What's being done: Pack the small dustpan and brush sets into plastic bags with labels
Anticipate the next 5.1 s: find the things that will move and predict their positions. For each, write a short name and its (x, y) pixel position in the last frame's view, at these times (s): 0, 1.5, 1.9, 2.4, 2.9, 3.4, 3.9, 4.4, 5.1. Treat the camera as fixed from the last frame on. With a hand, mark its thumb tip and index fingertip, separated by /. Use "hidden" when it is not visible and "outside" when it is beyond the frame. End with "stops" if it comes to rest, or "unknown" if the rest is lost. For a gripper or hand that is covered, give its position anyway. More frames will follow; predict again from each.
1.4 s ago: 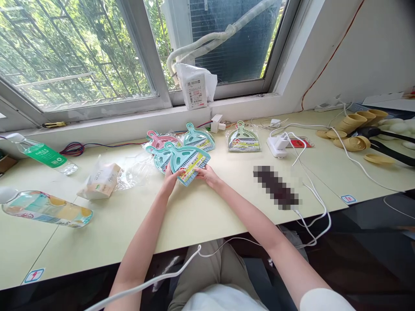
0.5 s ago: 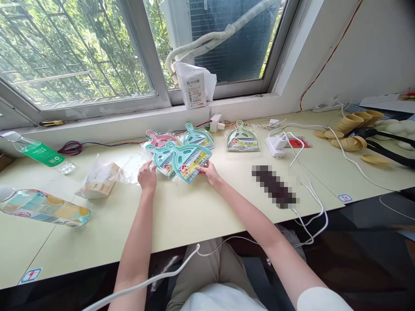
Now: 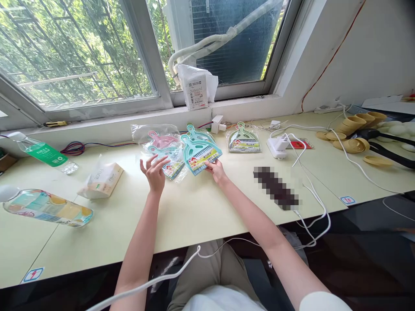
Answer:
teal dustpan and brush set: (200, 153) (185, 166) (185, 168) (188, 164) (190, 165) (187, 163) (187, 162) (192, 159) (198, 153)
clear plastic bag: (154, 141) (155, 159) (158, 156) (167, 151) (164, 153) (162, 149) (170, 150) (183, 149) (194, 147)
left hand: (159, 165)/(170, 162) (158, 164)/(158, 161) (153, 162)/(153, 160) (174, 163)/(177, 162) (168, 163)/(170, 160) (160, 160)/(138, 159) (173, 162)/(169, 153) (181, 163)/(183, 160) (193, 169)/(190, 161)
right hand: (204, 162)/(208, 158) (194, 170)/(196, 165) (194, 172)/(196, 166) (196, 169)/(198, 164) (198, 169)/(199, 164) (194, 169)/(195, 166) (194, 169)/(194, 166) (196, 166)/(198, 164) (201, 162)/(204, 160)

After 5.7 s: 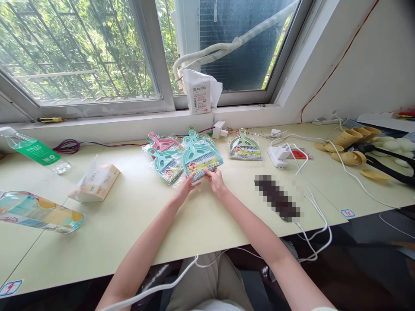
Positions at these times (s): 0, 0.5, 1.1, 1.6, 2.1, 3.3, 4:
teal dustpan and brush set: (200, 158) (182, 162) (191, 163) (195, 165) (195, 160) (246, 149) (245, 148)
clear plastic bag: (199, 155) (185, 167) (191, 167) (195, 168) (195, 163) (246, 150) (245, 149)
left hand: (195, 173)/(196, 168) (176, 170)/(174, 165) (187, 175)/(185, 173) (189, 176)/(189, 171) (184, 169)/(169, 159) (173, 169)/(161, 162) (166, 170)/(163, 169)
right hand: (203, 169)/(206, 166) (207, 166)/(205, 164) (207, 164)/(207, 166) (207, 167)/(206, 162) (208, 165)/(211, 161) (252, 154)/(260, 149) (255, 154)/(264, 147)

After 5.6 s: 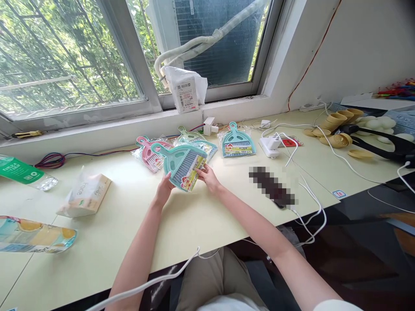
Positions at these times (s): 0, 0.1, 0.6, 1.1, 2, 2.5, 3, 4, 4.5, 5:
teal dustpan: (183, 165) (182, 166) (180, 176) (184, 173) (194, 183) (200, 189) (176, 182) (181, 181) (193, 184) (192, 191)
small teal brush: (184, 164) (183, 164) (181, 176) (185, 173) (194, 184) (198, 189) (228, 176) (193, 179) (193, 184) (192, 190)
colorful paper label: (193, 174) (192, 174) (192, 178) (196, 175) (219, 177) (224, 181) (224, 181) hidden hidden hidden
clear plastic bag: (183, 167) (183, 168) (164, 165) (156, 172) (133, 190) stops
left hand: (171, 172)/(175, 165) (165, 169)/(172, 166) (147, 170)/(143, 164) unknown
right hand: (195, 169)/(197, 164) (195, 169)/(196, 164) (191, 175)/(191, 170) (196, 171)/(196, 166) (213, 163)/(214, 153) (198, 168)/(199, 176) (223, 154)/(220, 165) (198, 167)/(199, 165) (196, 171)/(196, 164) (193, 176)/(192, 173)

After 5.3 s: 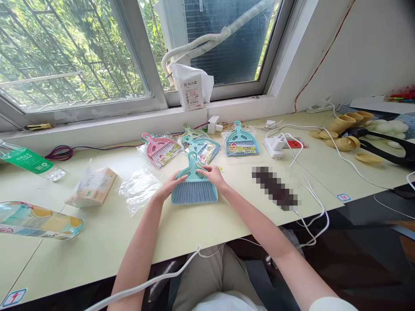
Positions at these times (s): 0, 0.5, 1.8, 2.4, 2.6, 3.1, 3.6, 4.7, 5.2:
teal dustpan: (194, 184) (177, 167) (185, 164) (196, 159) (196, 161) (191, 165) (188, 174) (192, 161) (194, 159)
small teal brush: (194, 184) (178, 167) (185, 163) (196, 158) (196, 160) (191, 164) (187, 172) (192, 159) (194, 157)
colorful paper label: hidden (206, 176) (192, 172) (201, 166) (200, 166) (197, 170) (193, 176) (196, 168) (197, 166)
clear plastic bag: (139, 188) (139, 188) (139, 188) (132, 193) (129, 190) (135, 164) (153, 167) (180, 151) (186, 148)
left hand: (188, 176)/(190, 175) (172, 168)/(171, 162) (186, 175)/(178, 160) (145, 182)/(141, 179) (138, 185)/(141, 178) (142, 170)/(142, 166) (163, 171)/(163, 166) (179, 169)/(188, 167) (181, 169)/(190, 165)
right hand: (197, 169)/(197, 168) (217, 168)/(221, 161) (198, 169)/(203, 162) (203, 166)/(207, 161) (202, 167)/(205, 162) (199, 170)/(201, 163) (194, 176)/(196, 169) (198, 169)/(201, 165) (199, 169)/(202, 165)

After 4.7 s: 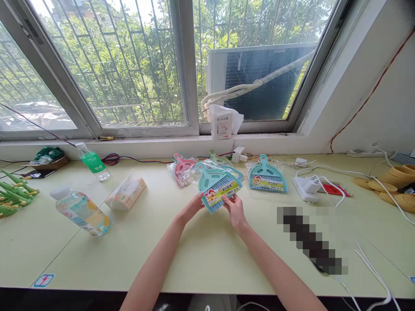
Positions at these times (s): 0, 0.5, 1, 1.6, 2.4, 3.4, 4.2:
clear plastic bag: (207, 175) (213, 172) (223, 173) (222, 173) (217, 174) (214, 176) (210, 183)
left hand: (204, 191)/(212, 191) (206, 192)/(214, 190) (208, 190)/(211, 187) (202, 187)/(197, 178) (211, 194)/(212, 187) stops

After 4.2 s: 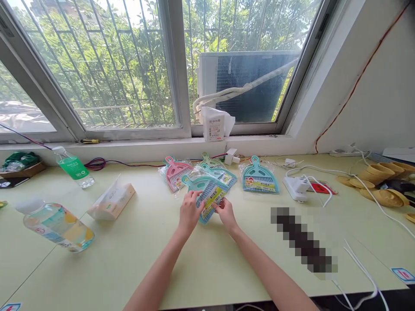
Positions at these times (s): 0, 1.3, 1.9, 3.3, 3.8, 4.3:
teal dustpan: (207, 193) (210, 191) (210, 193) (216, 185) (211, 182) (211, 183)
small teal brush: (207, 191) (211, 189) (211, 189) (216, 184) (212, 180) (211, 182)
colorful paper label: (213, 201) (219, 195) (220, 195) (221, 194) (215, 189) (214, 190)
clear plastic bag: (203, 187) (207, 187) (207, 189) (216, 186) (211, 185) (210, 187)
left hand: (203, 200)/(204, 192) (206, 201)/(211, 193) (209, 201)/(217, 188) (209, 193)/(206, 187) (206, 195)/(204, 190) (199, 195)/(199, 190)
right hand: (211, 201)/(213, 199) (214, 200)/(216, 197) (214, 200)/(216, 197) (223, 195)/(224, 193) (227, 188)/(221, 193) (221, 200)/(221, 197)

